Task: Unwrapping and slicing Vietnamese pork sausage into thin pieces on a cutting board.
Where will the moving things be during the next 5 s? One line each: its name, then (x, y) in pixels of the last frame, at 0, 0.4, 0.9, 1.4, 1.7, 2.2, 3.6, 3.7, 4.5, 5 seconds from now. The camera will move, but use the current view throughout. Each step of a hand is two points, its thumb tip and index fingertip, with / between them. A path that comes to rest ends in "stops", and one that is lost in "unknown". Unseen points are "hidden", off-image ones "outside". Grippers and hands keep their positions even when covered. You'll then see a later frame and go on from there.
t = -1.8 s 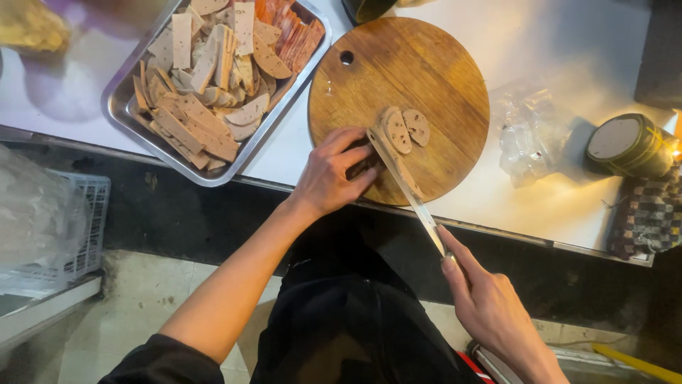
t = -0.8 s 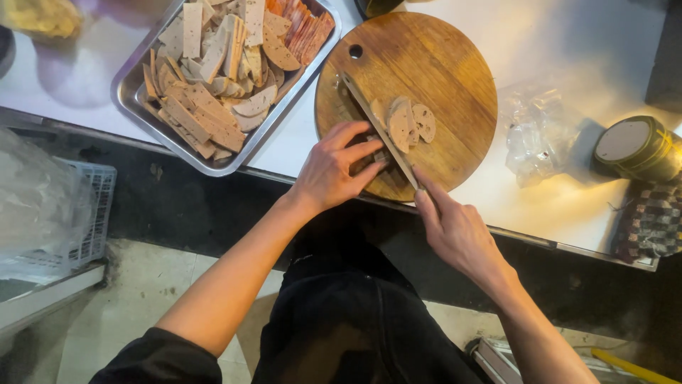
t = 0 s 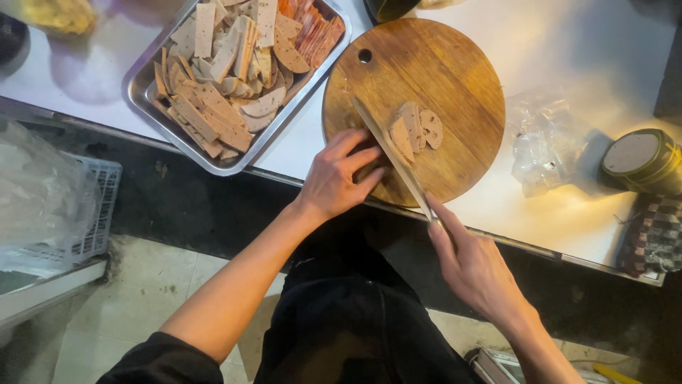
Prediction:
cleaver knife with wooden handle: (406, 177) (410, 187) (422, 210) (408, 183) (424, 212) (415, 182) (413, 190) (415, 195) (400, 177) (430, 178)
sliced pork sausage piece: (396, 144) (397, 148) (399, 147) (398, 146) (400, 150) (402, 145) (410, 147) (410, 148) (409, 141) (417, 131)
left hand: (381, 172)/(378, 151) (380, 177)/(377, 157) (379, 176)/(375, 157) (379, 178)/(375, 153) (379, 178)/(376, 156) (377, 177)/(377, 153) (379, 179)/(376, 155) (379, 179)/(376, 155) (377, 178)/(374, 154) (389, 130)/(389, 99)
right hand: (433, 228)/(432, 193) (437, 237)/(435, 203) (449, 266)/(448, 226) (438, 231)/(434, 199) (450, 265)/(449, 227) (441, 222)/(434, 196) (438, 231)/(432, 210) (440, 235)/(433, 214) (426, 217)/(412, 198) (438, 226)/(452, 188)

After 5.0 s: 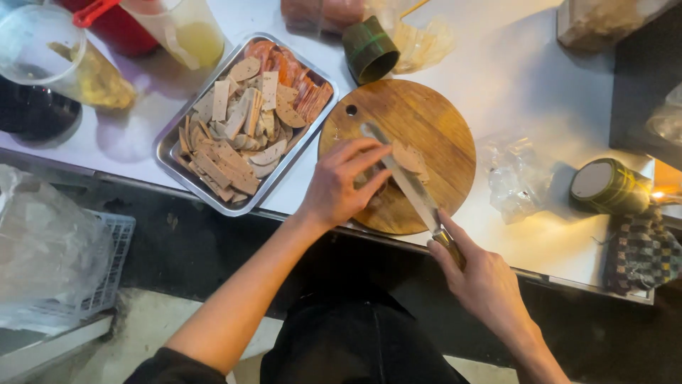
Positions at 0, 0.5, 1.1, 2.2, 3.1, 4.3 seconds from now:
cleaver knife with wooden handle: (421, 203) (430, 244) (443, 220) (228, 173) (263, 155) (258, 163)
sliced pork sausage piece: (403, 162) (403, 164) (396, 166) (169, 128) (200, 130) (181, 122)
left hand: (379, 163)/(376, 137) (383, 165)/(391, 156) (421, 172)/(383, 131) (178, 127)/(156, 103) (218, 130)/(218, 91) (197, 147)/(170, 117)
right hand: (433, 246)/(443, 211) (450, 305)/(454, 260) (464, 252)/(447, 231) (251, 186)/(243, 177) (281, 178)/(277, 169) (272, 185)/(270, 168)

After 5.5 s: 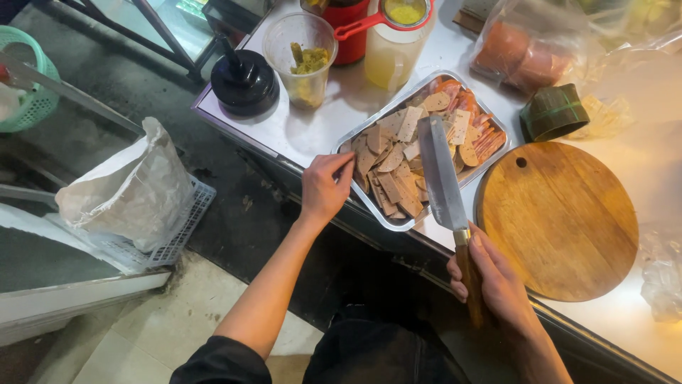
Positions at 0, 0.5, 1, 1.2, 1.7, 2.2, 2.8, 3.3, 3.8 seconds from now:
cleaver knife with wooden handle: (452, 211) (453, 210) (451, 212) (451, 213) (448, 215) (515, 235) (648, 269) (664, 284) (664, 284)
banana-leaf-wrapped pork sausage roll: hidden hidden hidden hidden hidden outside outside outside (580, 214)
left hand: (351, 163)/(351, 153) (356, 138)/(352, 128) (367, 150)/(368, 137) (348, 161)/(349, 151) (349, 174)/(352, 164) (366, 140)/(359, 125) (652, 235)/(653, 210) outside (599, 243)/(577, 187)
right hand: (475, 237)/(455, 217) (475, 235)/(455, 216) (474, 238)/(455, 216) (471, 238)/(455, 217) (471, 242)/(452, 219) (537, 277)/(508, 252) (618, 308)/(627, 284) (658, 347)/(674, 336) (545, 234)/(592, 191)

